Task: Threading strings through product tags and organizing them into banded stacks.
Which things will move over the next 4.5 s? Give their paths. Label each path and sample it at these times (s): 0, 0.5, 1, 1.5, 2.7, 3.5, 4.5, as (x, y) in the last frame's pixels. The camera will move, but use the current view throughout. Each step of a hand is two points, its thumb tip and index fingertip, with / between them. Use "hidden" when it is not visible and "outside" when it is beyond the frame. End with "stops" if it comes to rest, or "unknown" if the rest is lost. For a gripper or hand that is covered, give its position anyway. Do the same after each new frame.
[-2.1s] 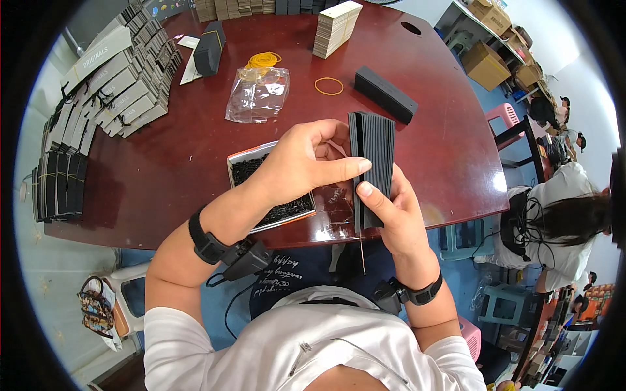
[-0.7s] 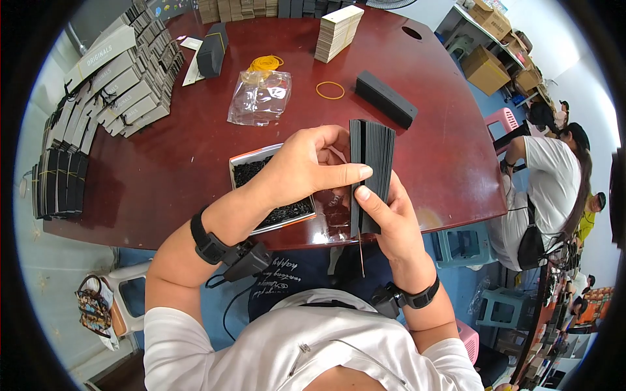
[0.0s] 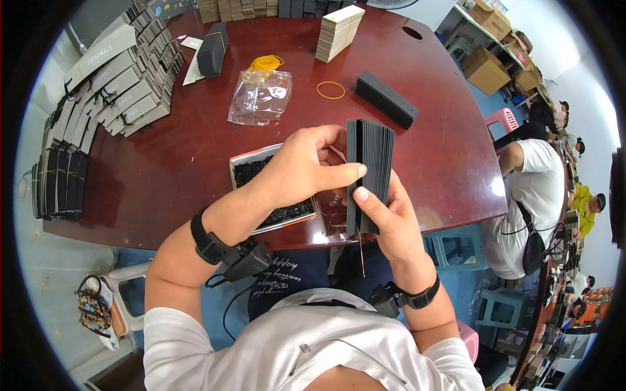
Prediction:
left hand: (362, 169)/(361, 152) (362, 169)/(361, 153) (364, 173)/(362, 154) (365, 177)/(362, 156) (358, 177)/(361, 152) (360, 184)/(363, 152) (360, 187)/(362, 159)

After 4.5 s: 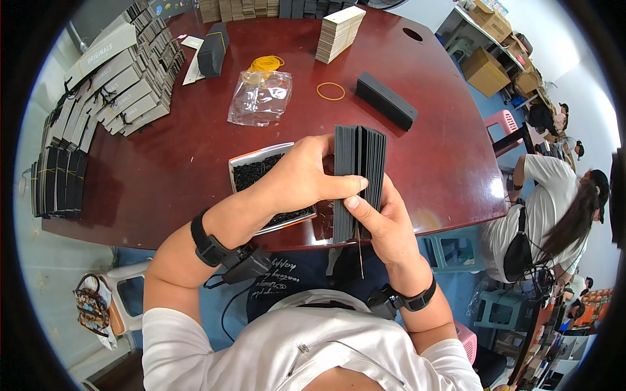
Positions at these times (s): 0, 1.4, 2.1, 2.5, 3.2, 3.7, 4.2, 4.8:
stack of black tags: (359, 181) (356, 180) (350, 180) (351, 180) (351, 180) (347, 180) (338, 177) (327, 156)
left hand: (360, 188)/(362, 160) (362, 187)/(362, 162) (362, 185)/(362, 165) (359, 184)/(361, 166) (361, 183)/(362, 162) (364, 183)/(362, 166) (367, 181)/(367, 158) (347, 137)/(347, 128)
right hand: (348, 196)/(349, 168) (346, 197)/(346, 166) (342, 198)/(344, 169) (341, 197)/(343, 168) (344, 197)/(344, 168) (339, 198)/(340, 165) (330, 199)/(338, 154) (396, 109)/(408, 101)

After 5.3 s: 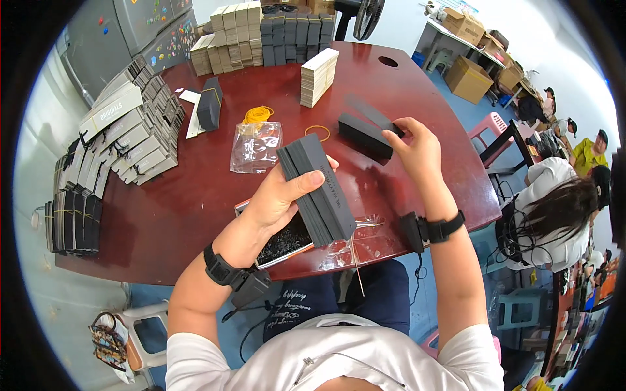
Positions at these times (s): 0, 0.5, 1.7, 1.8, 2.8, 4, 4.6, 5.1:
stack of black tags: (316, 192) (320, 190) (397, 201) (398, 201) (391, 223) stops
single black tag: (374, 115) (334, 159) hidden hidden hidden hidden hidden hidden
stack of beige tags: (319, 77) (319, 77) (319, 77) (319, 77) (319, 77) (319, 77) (311, 63) (445, 171)
left hand: (321, 171)/(327, 160) (325, 168)/(331, 157) (410, 219)/(396, 193) (411, 219)/(395, 194) (352, 155)/(342, 142) (282, 70)/(268, 72) (299, 68)/(284, 62) (405, 183)/(402, 157)
right hand: (386, 136)/(396, 127) (371, 204)/(361, 169) (383, 225)/(397, 191) (379, 225)/(394, 190) (397, 218)/(418, 185) (426, 203)/(430, 195) (424, 202)/(426, 197) (459, 185)/(451, 156)

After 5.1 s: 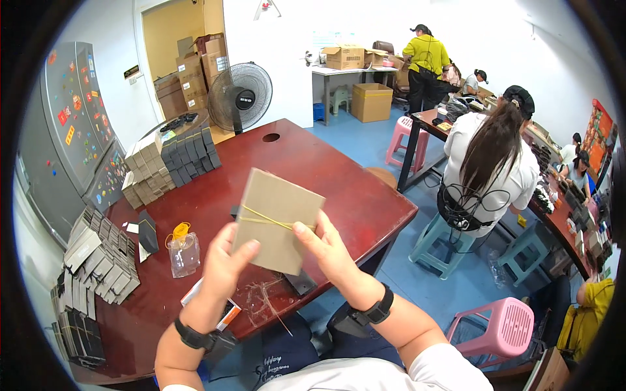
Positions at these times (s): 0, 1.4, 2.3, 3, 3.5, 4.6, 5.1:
stack of beige tags: (278, 221) (234, 267) (236, 258) (226, 254) (219, 245) (208, 231) (197, 229)
yellow rubber band: (274, 221) (237, 270) (231, 254) (230, 253) (224, 246) (204, 222) (193, 220)
left hand: (256, 243)/(255, 225) (222, 248)/(244, 210) (222, 230)/(247, 214) (216, 232)/(232, 206) (206, 222)/(220, 204) (198, 206)/(209, 206) (184, 205)/(201, 209)
right hand: (298, 223)/(296, 203) (252, 276)/(253, 266) (254, 259)/(249, 250) (237, 292)/(250, 286) (238, 295)/(249, 287) (234, 272)/(243, 270) (223, 269)/(225, 266)

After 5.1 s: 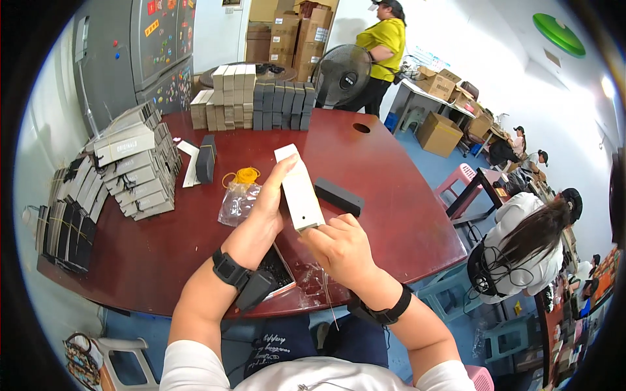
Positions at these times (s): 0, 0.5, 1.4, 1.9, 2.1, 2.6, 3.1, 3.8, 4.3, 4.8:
stack of beige tags: (299, 188) (284, 174) (279, 171) (289, 177) (302, 182) (296, 178) (238, 147) (260, 156) (308, 201) (336, 182)
yellow rubber band: (299, 176) (287, 168) (290, 182) (300, 177) (313, 193) (306, 209) (344, 216) (292, 180) (270, 165) (270, 165)
left hand: (290, 155)/(302, 167) (253, 133)/(287, 140) (238, 129)/(286, 133) (264, 137)/(296, 148) (282, 148)/(310, 155) (281, 146)/(286, 142) (208, 115)/(236, 116) (214, 120)/(260, 111) (254, 162)/(326, 137) (315, 167)/(311, 160)
right hand: (308, 241)/(313, 238) (328, 239)/(326, 234) (339, 226)/(347, 228) (323, 202)/(333, 208) (328, 252)/(330, 248) (319, 253)/(318, 244) (343, 207)/(348, 206) (302, 141)/(288, 155) (319, 217)/(310, 188) (335, 196)/(337, 175)

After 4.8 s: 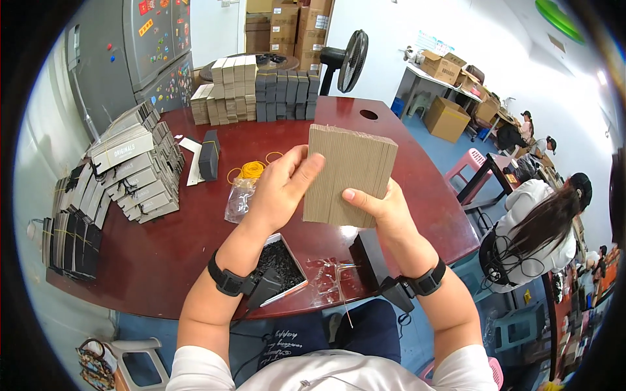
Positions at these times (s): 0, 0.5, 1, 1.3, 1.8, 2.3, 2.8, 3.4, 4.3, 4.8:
stack of black tags: (371, 259) (371, 259) (371, 259) (371, 259) (371, 259) (371, 259) (371, 259) (371, 259) (361, 250) (364, 255)
stack of beige tags: (347, 176) (342, 183) (360, 184) (356, 183) (349, 181) (395, 189) (366, 214) (325, 243) (312, 260) (318, 261)
smaller stack of beige tags: hidden hidden (319, 183) (321, 183) (320, 187) (306, 186) (319, 200) stops
left hand: (324, 161)/(320, 153) (341, 191)/(335, 158) (334, 184)/(329, 152) (337, 180)/(332, 155) (326, 179)/(320, 156) (296, 171)/(294, 169) (321, 170)/(297, 150) (332, 222)/(335, 211) (322, 245)/(324, 231) (262, 172)/(262, 165)
right hand: (347, 192)/(348, 168) (344, 200)/(347, 176) (345, 198)/(346, 178) (341, 197)/(346, 177) (336, 201)/(342, 178) (382, 199)/(386, 187) (359, 231)/(366, 211) (372, 237)/(370, 218) (361, 269)/(371, 233) (389, 252)/(403, 224)

